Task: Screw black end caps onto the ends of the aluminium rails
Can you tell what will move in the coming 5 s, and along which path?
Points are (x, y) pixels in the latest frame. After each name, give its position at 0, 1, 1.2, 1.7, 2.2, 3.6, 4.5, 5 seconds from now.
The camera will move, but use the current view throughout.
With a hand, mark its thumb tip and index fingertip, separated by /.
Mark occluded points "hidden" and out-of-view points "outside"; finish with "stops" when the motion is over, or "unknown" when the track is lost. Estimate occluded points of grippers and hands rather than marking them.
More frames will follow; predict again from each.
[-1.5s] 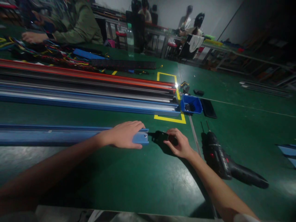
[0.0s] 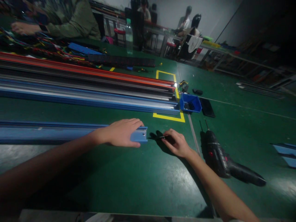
black end cap: (160, 136) (160, 130) (154, 130) (146, 136) (150, 136) (143, 139) stops
left hand: (140, 146)/(143, 129) (140, 146)/(144, 128) (140, 146)/(144, 129) (139, 146)/(144, 129) (139, 146)/(143, 129) (140, 146)/(144, 128) (145, 146)/(151, 125) (150, 145)/(147, 136)
right hand: (163, 140)/(162, 136) (164, 129)/(163, 129) (163, 125)/(161, 124) (150, 132)/(148, 127) (150, 132)/(154, 132) (184, 104)/(187, 101) (183, 101)/(185, 104) (160, 121)/(161, 122)

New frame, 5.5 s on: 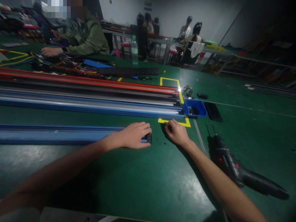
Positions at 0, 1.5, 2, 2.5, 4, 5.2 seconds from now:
black cordless drill: (230, 164) (231, 167) (230, 165) hidden (189, 128) (187, 129)
left hand: (150, 145)/(149, 137) (154, 138)/(151, 140) (152, 136)/(149, 138) (153, 135)/(150, 137) (143, 114)/(140, 112) (144, 115)/(143, 115)
right hand: (167, 127)/(167, 128) (246, 179)/(232, 158) (239, 175)/(230, 162) unknown

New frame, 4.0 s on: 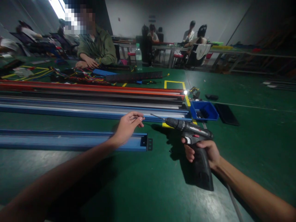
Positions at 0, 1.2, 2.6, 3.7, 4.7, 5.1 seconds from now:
black cordless drill: (196, 134) (194, 135) (200, 134) (210, 145) (205, 149) (206, 149)
left hand: (144, 118)/(142, 116) (145, 120)/(145, 120) (142, 118)/(147, 118) (147, 152)/(150, 135) stops
right hand: (197, 145)/(184, 141) (198, 147)/(187, 144) (203, 143)/(193, 145) (214, 158)/(205, 160) (211, 165)/(200, 166) (212, 166)/(200, 166)

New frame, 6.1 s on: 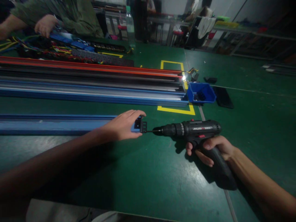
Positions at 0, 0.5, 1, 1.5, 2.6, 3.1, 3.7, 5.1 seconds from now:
right hand: (205, 146)/(189, 148) (201, 146)/(194, 151) (201, 145)/(194, 150) stops

